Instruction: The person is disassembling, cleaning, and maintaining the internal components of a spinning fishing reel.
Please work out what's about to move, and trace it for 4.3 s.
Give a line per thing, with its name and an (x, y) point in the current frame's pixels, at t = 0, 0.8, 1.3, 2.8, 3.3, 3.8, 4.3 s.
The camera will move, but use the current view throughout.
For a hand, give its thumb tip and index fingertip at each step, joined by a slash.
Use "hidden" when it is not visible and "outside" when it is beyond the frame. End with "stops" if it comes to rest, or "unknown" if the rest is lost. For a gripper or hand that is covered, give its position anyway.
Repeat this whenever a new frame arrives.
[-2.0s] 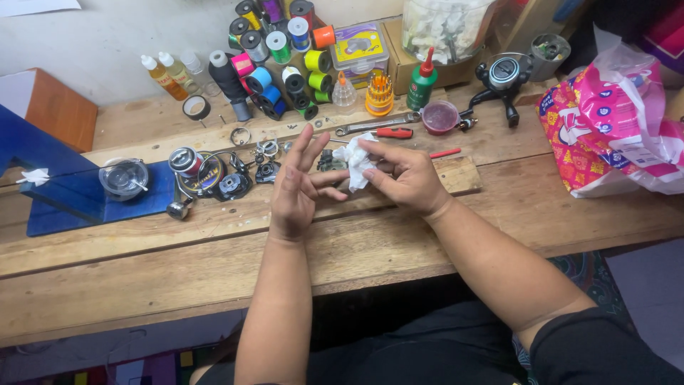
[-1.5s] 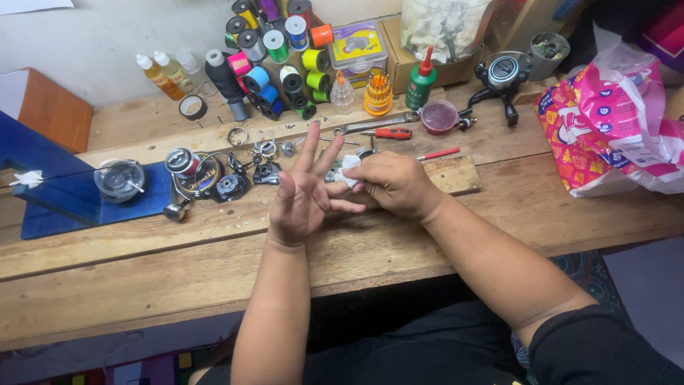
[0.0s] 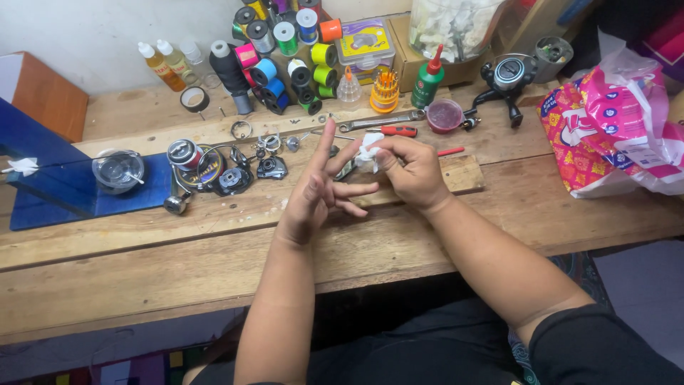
crumpled white tissue: (370, 150) (361, 170) (376, 155) (378, 162) (376, 156) (365, 160) (293, 148)
left hand: (314, 179)/(330, 126) (319, 184)/(338, 130) (338, 189)/(341, 128) (339, 185)/(377, 158) (303, 173)/(340, 150) (369, 184)/(360, 154) (294, 150)/(278, 126)
right hand: (380, 144)/(371, 153) (355, 182)/(354, 165) (371, 145)/(363, 154) (371, 152)/(367, 152) (384, 145)/(365, 135) (365, 167)/(365, 156) (348, 179)/(345, 153)

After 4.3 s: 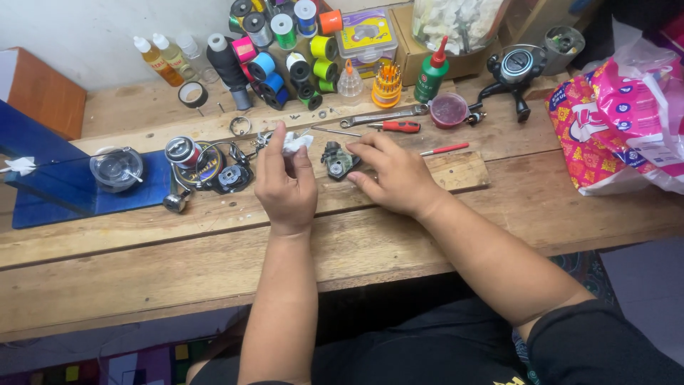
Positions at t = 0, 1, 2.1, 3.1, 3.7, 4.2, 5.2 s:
black spinning reel body: (339, 161) (347, 170) (376, 162) (379, 161) (377, 165) (368, 171) (375, 166)
crumpled white tissue: (296, 143) (314, 148) (343, 169) (355, 162) (340, 172) (335, 172) (347, 176)
left hand: (297, 146)/(280, 121) (313, 152)/(306, 122) (354, 173)/(330, 140) (361, 172)/(365, 166) (353, 171)/(342, 159) (345, 176)/(332, 161) (354, 177)/(358, 168)
right hand: (352, 175)/(349, 148) (349, 184)/(339, 146) (372, 171)/(365, 144) (370, 174)/(369, 146) (363, 177)/(358, 146) (361, 183)/(352, 154) (370, 165)/(354, 157)

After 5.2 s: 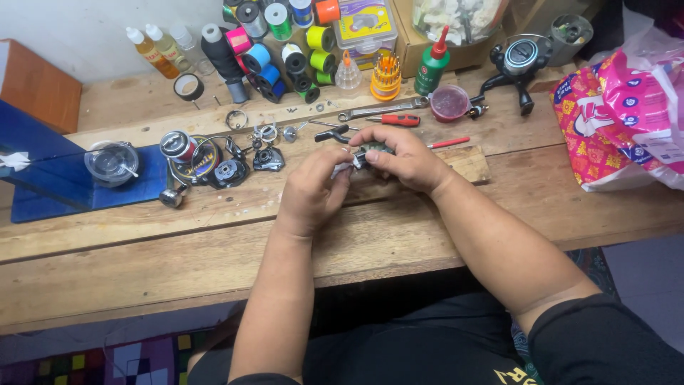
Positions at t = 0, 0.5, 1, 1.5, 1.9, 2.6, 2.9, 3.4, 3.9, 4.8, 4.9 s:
left hand: (351, 167)/(355, 158) (349, 161)/(351, 155) (344, 161)/(347, 158) (350, 162)/(352, 158) (346, 167)/(347, 164) (354, 167)/(356, 156) (354, 170)/(356, 159) (351, 172)/(350, 174) (339, 168)/(338, 165) (358, 176)/(351, 170) (358, 174)/(352, 173)
right hand: (367, 155)/(352, 147) (375, 170)/(349, 148) (377, 170)/(350, 143) (380, 165)/(358, 140) (373, 169)/(355, 142) (386, 161)/(358, 132) (385, 167)/(357, 138) (376, 175)/(351, 136) (379, 172)/(357, 133) (369, 175)/(342, 145) (369, 176)/(341, 146)

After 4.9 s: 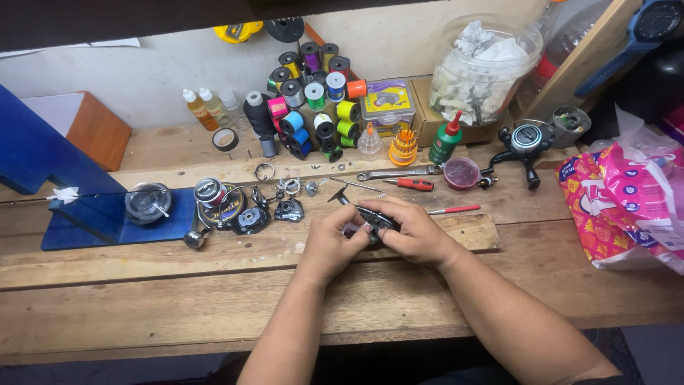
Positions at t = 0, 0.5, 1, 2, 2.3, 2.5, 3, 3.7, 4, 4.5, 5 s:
black spinning reel body: (376, 222) (376, 225) (376, 224) (392, 204) (395, 218) (394, 219) (393, 224) (393, 223) (394, 208) (389, 206) (383, 208)
crumpled white tissue: (356, 230) (357, 228) (358, 229) (342, 215) (351, 218) (351, 219) (355, 221) (355, 220) (356, 221) (360, 217) (366, 219)
left hand: (370, 229)/(365, 227) (367, 228)/(363, 227) (367, 230)/(361, 226) (353, 212)/(346, 209) (362, 216)/(355, 212) (361, 216)/(355, 212) (364, 217)/(361, 215) (363, 218)/(360, 214) (363, 218)/(362, 214) (368, 217)/(364, 214) (377, 217)/(372, 214)
right hand: (380, 231)/(358, 203) (385, 230)/(361, 203) (384, 230)/(358, 203) (392, 211)/(386, 190) (392, 221)/(386, 195) (394, 221)/(387, 198) (401, 219)/(383, 205) (399, 205)/(382, 199) (400, 187)/(388, 180) (401, 185)/(388, 175) (391, 192)/(382, 180)

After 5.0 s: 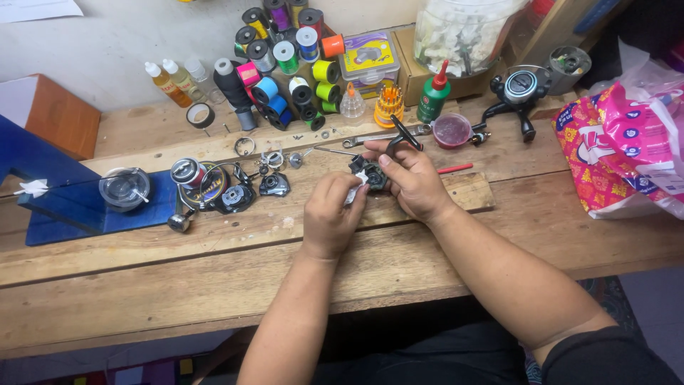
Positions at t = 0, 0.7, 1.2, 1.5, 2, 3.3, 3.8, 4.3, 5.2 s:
black spinning reel body: (373, 173) (370, 173) (368, 172) (370, 171) (378, 166) (309, 182) (299, 180) stops
crumpled white tissue: (356, 187) (358, 179) (358, 184) (354, 183) (343, 184) (332, 203) stops
thin red-handled brush: (451, 169) (451, 169) (451, 169) (451, 169) (451, 169) (424, 173) (417, 176) (407, 172) (388, 165)
left hand: (366, 185)/(361, 181) (357, 182)/(361, 173) (359, 181)/(359, 167) (357, 182)/(361, 172) (350, 190)/(352, 167) (285, 163)/(306, 164) (276, 170)/(292, 161) stops
right hand: (380, 156)/(370, 143) (373, 163)/(364, 147) (372, 168)/(364, 156) (380, 156)/(370, 143) (395, 145)/(380, 134) (434, 168)/(429, 164) (419, 171)/(421, 171) (408, 173)/(410, 172) (398, 167)/(399, 160)

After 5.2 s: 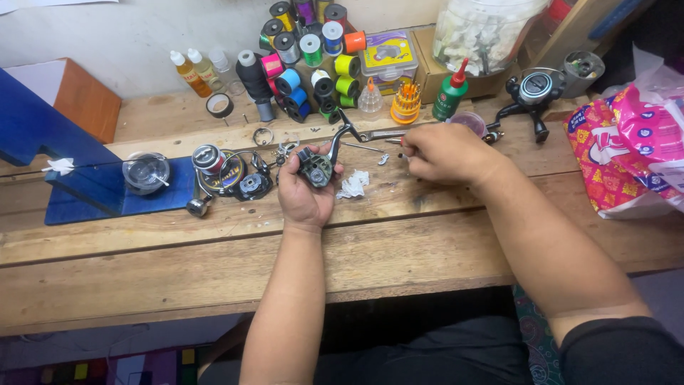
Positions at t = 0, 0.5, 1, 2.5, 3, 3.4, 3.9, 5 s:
black spinning reel body: (317, 168) (331, 163) (334, 164) (340, 169) (345, 173) stops
thin red-handled brush: (406, 156) (384, 163) (401, 163) (391, 176) (383, 173) (382, 174) (388, 167) (386, 170)
left hand: (296, 156)/(312, 150) (316, 154)/(327, 142) (320, 156)/(331, 143) (324, 158)/(339, 148) (331, 160)/(347, 151) (335, 160)/(351, 151) (339, 163)/(357, 156) (333, 159)/(351, 151)
right hand: (413, 163)/(414, 155) (385, 162)/(377, 159) (388, 162)/(373, 163) (375, 180)/(368, 179) (368, 175)/(364, 170) (368, 172)/(365, 173) (379, 163)/(379, 170) (370, 167)/(368, 172)

